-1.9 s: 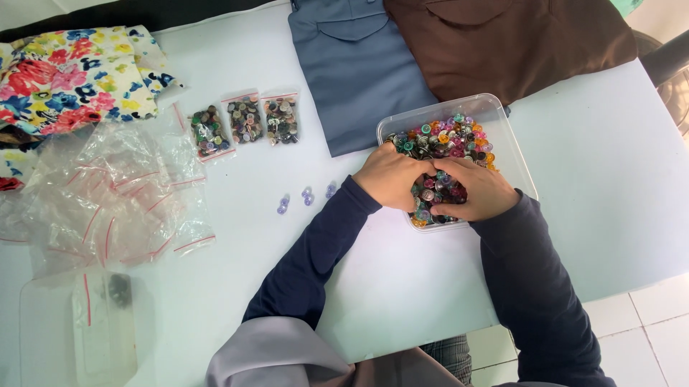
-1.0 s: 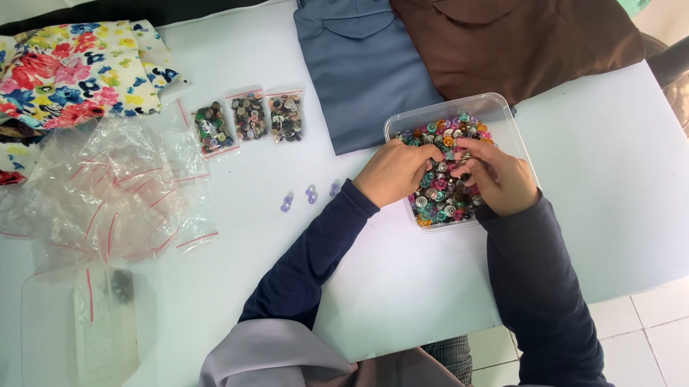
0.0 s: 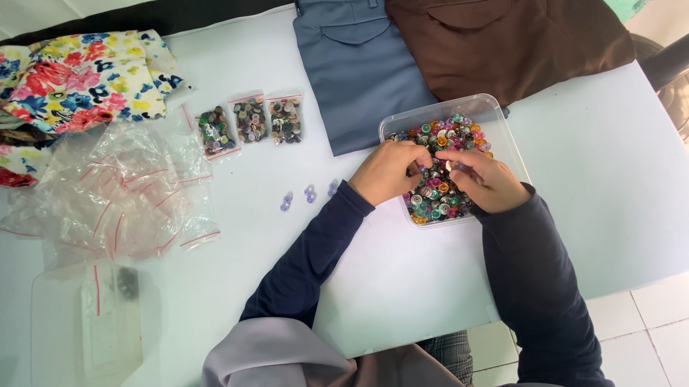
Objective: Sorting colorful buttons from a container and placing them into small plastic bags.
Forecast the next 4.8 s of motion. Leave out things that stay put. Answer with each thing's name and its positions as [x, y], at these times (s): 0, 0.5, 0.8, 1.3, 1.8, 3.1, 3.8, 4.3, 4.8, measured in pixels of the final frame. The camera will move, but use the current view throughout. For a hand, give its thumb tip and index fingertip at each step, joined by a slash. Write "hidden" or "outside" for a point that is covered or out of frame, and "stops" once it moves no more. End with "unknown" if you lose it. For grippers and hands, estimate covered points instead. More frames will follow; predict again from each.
small clear zip bag with red seal: [195, 220] [195, 220] [195, 220] [195, 220] [195, 220] [188, 229] [231, 255] [244, 244] [247, 246]
pair of purple buttons: hidden [431, 163] [372, 175] [262, 228] [256, 217] hidden [247, 216] stops
left hand: [420, 177]/[423, 168] [429, 168]/[434, 163] [379, 181]/[377, 167] [266, 231]/[265, 222] [261, 224]/[257, 209] [195, 270]/[178, 255] [212, 264]/[217, 264] [211, 217]/[246, 214] [223, 225]/[259, 219]
right hand: [455, 170]/[441, 153] [467, 156]/[455, 138] [412, 207]/[408, 204] [310, 256]/[307, 254] [265, 219]/[258, 212] [198, 256]/[192, 241] [225, 255]/[220, 247] [248, 233]/[245, 225] [243, 228]/[243, 222]

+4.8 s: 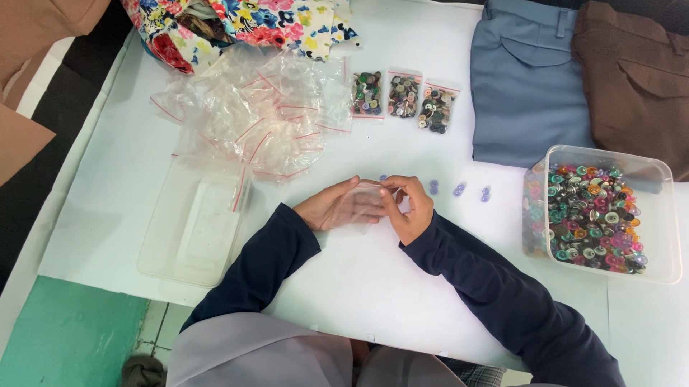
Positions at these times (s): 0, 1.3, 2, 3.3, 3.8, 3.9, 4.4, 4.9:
small clear zip bag with red seal: [361, 205] [351, 197] [351, 200] [376, 213] [391, 214] stops
pair of purple buttons: [459, 189] [459, 189] [459, 189] [459, 189] [459, 189] [459, 189] [459, 189] [443, 193]
left hand: [359, 177]/[387, 186] [358, 172]/[374, 185] [358, 173]/[375, 197] [377, 187]/[402, 203] [394, 188]/[419, 206] stops
right hand: [383, 187]/[386, 182] [393, 184]/[386, 176] [389, 180]/[387, 173] [410, 195]/[407, 190] [427, 189]/[423, 185] [439, 176]/[432, 170] [434, 178]/[429, 171] [437, 177]/[435, 166]

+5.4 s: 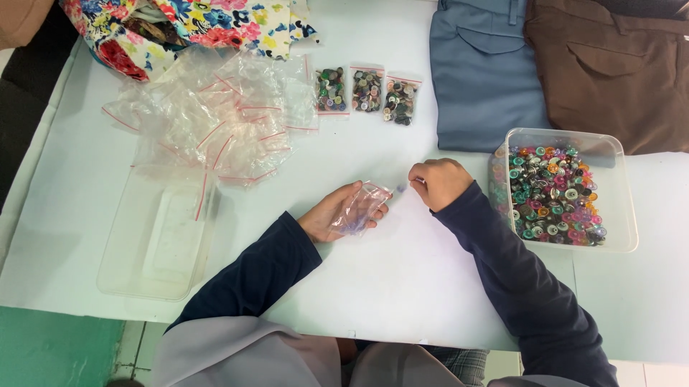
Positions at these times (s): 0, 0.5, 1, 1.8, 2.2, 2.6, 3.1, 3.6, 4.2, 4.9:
small clear zip bag with red seal: [361, 207] [351, 203] [353, 206] [360, 214] [361, 214] [362, 215] [355, 198] [373, 171] [378, 177] [376, 184]
pair of purple buttons: [452, 182] [452, 182] [452, 182] hidden hidden [394, 184] hidden hidden hidden hidden
left hand: [361, 182]/[386, 198] [346, 175]/[372, 190] [349, 179]/[375, 194] [359, 194]/[380, 205] [358, 192]/[384, 203] [359, 194]/[383, 205] [336, 176]/[367, 174] [353, 179]/[360, 163] [373, 202]/[371, 193] [375, 210]/[367, 204]
right hand: [416, 184]/[415, 180] [383, 208]/[384, 204] [391, 192]/[387, 160] [390, 182]/[384, 178] [437, 181]/[438, 182] [395, 180]/[391, 174] [376, 192]/[382, 166] [376, 187]/[376, 182] [378, 191]/[379, 180] [370, 193]/[375, 176]

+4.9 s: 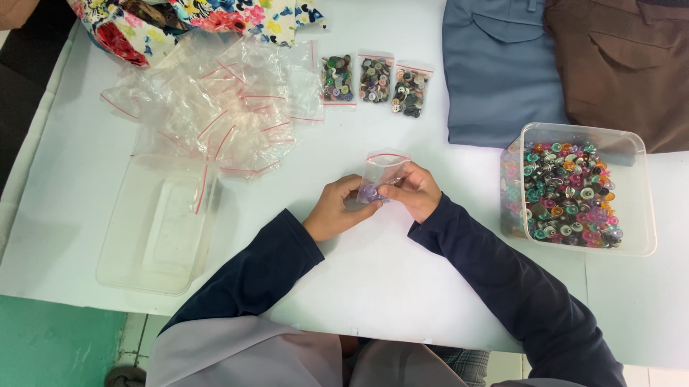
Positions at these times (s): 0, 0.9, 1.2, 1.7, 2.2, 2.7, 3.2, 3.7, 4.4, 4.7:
left hand: [378, 204]/[371, 198] [375, 196]/[367, 204] [375, 194]/[368, 201] [373, 205]/[364, 200] [371, 204]/[362, 200] [374, 205]/[365, 201] [372, 202]/[363, 198] [373, 202]/[366, 198] [368, 191]/[367, 185] [370, 194]/[368, 190]
right hand: [374, 187]/[379, 169] [378, 188]/[383, 179] [381, 187]/[381, 175] [383, 188]/[382, 175] [379, 193]/[378, 178] [379, 198]/[378, 186] [376, 192]/[374, 183] [380, 190]/[382, 176] [368, 203]/[375, 185] [369, 204]/[372, 193]

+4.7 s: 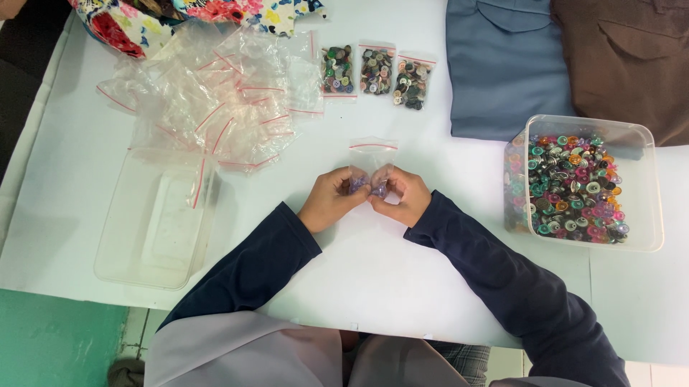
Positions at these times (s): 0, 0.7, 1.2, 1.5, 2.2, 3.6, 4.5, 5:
small clear zip bag with red seal: [371, 168] [375, 167] [381, 170] [389, 168] [384, 170] [385, 176] [382, 177] [387, 183]
left hand: [371, 189]/[368, 185] [375, 199]/[367, 171] [376, 199]/[368, 167] [373, 196]/[368, 165] [365, 181]/[366, 179] [379, 200]/[368, 187] [376, 196]/[368, 197] [374, 198]/[370, 183]
right hand: [369, 199]/[373, 187] [379, 185]/[379, 174] [378, 188]/[378, 170] [381, 186]/[380, 163] [382, 181]/[382, 168] [379, 185]/[376, 176] [380, 187]/[378, 176] [383, 189]/[381, 178]

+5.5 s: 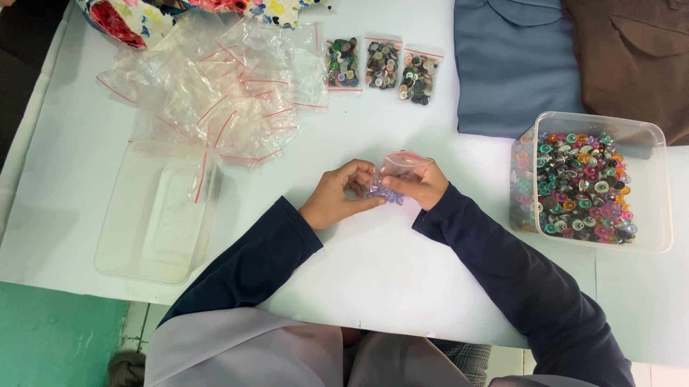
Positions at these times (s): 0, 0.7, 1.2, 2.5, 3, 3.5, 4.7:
small clear zip bag with red seal: [394, 178] [395, 173] [386, 164] [381, 164] [375, 166] [380, 166] [375, 190]
left hand: [380, 202]/[376, 174] [379, 198]/[375, 175] [371, 178]/[368, 177] [382, 192]/[378, 182] [373, 184]/[372, 185] [375, 184]/[374, 180] [365, 168]/[367, 177]
right hand: [383, 183]/[383, 172] [381, 184]/[380, 181] [385, 177]/[387, 160] [387, 178]/[386, 161] [384, 181]/[385, 165] [381, 185]/[382, 170] [392, 167]/[380, 181]

